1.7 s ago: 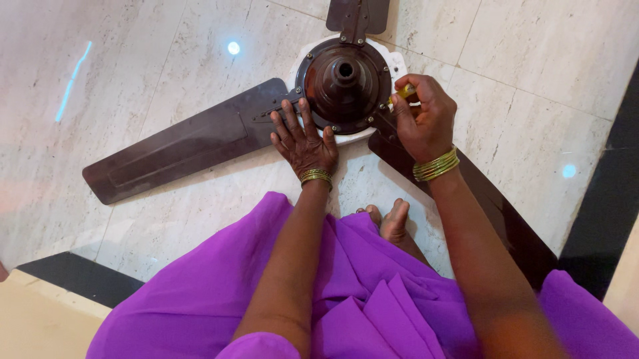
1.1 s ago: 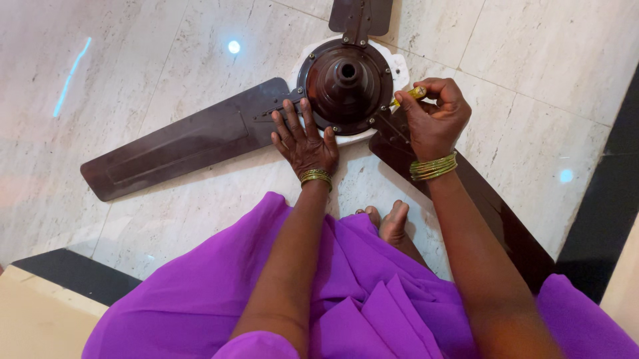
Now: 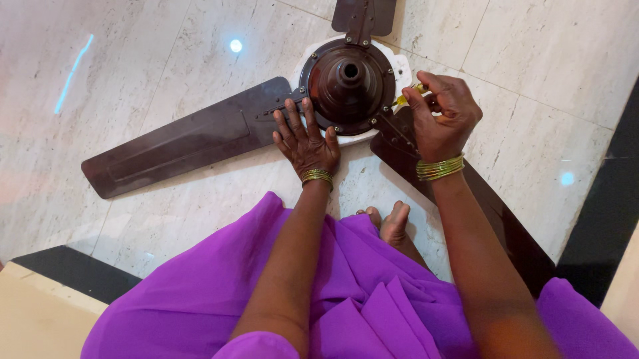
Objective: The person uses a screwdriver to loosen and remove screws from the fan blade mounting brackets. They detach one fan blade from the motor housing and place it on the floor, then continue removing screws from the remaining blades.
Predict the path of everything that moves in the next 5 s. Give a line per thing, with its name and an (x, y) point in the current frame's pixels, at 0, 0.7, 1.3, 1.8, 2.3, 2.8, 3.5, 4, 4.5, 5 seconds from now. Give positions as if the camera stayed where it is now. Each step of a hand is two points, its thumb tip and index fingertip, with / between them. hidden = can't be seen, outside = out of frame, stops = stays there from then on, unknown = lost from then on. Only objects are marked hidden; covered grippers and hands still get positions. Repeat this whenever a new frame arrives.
right hand: (406, 89)/(420, 75) (404, 90)/(418, 88) (414, 87)/(417, 75) (409, 87)/(420, 82) (414, 90)/(414, 77) (408, 89)/(420, 80) (408, 94)/(412, 80) (407, 88)/(423, 85) (424, 80)/(445, 81) (410, 86)/(426, 87)

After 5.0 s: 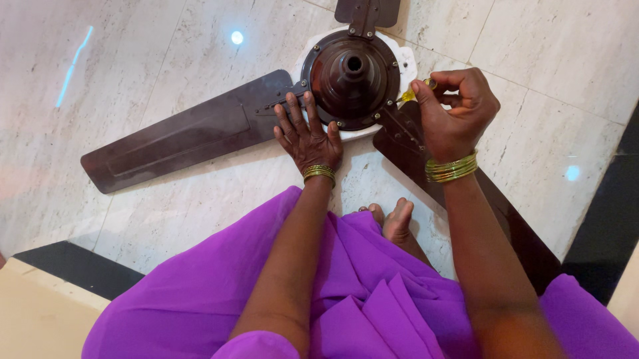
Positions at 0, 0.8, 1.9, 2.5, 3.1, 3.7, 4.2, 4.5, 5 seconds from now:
right hand: (414, 80)/(431, 82) (409, 81)/(427, 82) (408, 81)/(429, 78) (405, 91)/(411, 80) (410, 81)/(428, 80) (411, 83)/(422, 84) (413, 86)/(422, 78) (401, 82)/(419, 74) (411, 91)/(420, 67)

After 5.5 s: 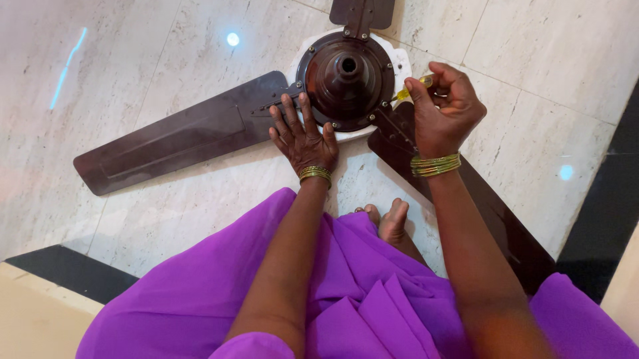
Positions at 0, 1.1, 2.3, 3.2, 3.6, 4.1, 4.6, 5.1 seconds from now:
yellow-handled screwdriver: (410, 91) (410, 91) (403, 101) (406, 95) (405, 98) stops
right hand: (408, 78)/(426, 70) (406, 82)/(422, 71) (399, 89)/(416, 86) (408, 88)/(415, 72) (401, 90)/(419, 81) (399, 96)/(408, 88) (400, 94)/(412, 81) (401, 95)/(414, 93)

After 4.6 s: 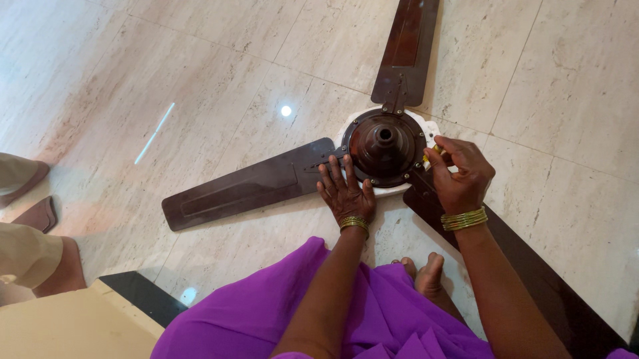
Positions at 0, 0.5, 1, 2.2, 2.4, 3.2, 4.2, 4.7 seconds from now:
right hand: (428, 149)/(438, 138) (430, 150)/(442, 149) (432, 146)/(440, 130) (435, 141)/(442, 130) (436, 140)/(452, 133) (431, 147)/(435, 133) (432, 147)/(439, 136) (438, 148)/(451, 145)

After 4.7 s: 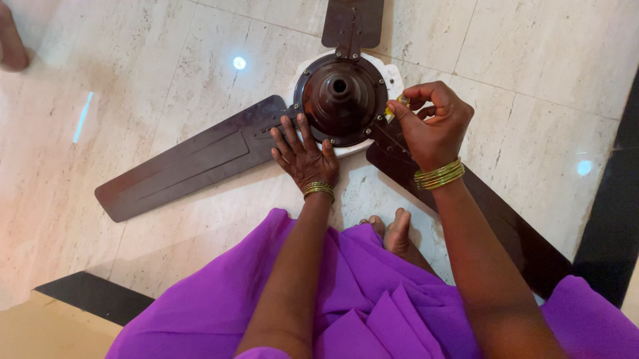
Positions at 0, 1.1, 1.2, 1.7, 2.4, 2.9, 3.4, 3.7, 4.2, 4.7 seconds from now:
right hand: (393, 101)/(406, 96) (385, 104)/(389, 92) (391, 100)/(395, 88) (393, 97)/(395, 83) (396, 100)/(399, 89) (395, 97)/(407, 85) (393, 105)/(394, 94) (391, 100)/(401, 89) (408, 94)/(409, 79) (406, 91)/(411, 83)

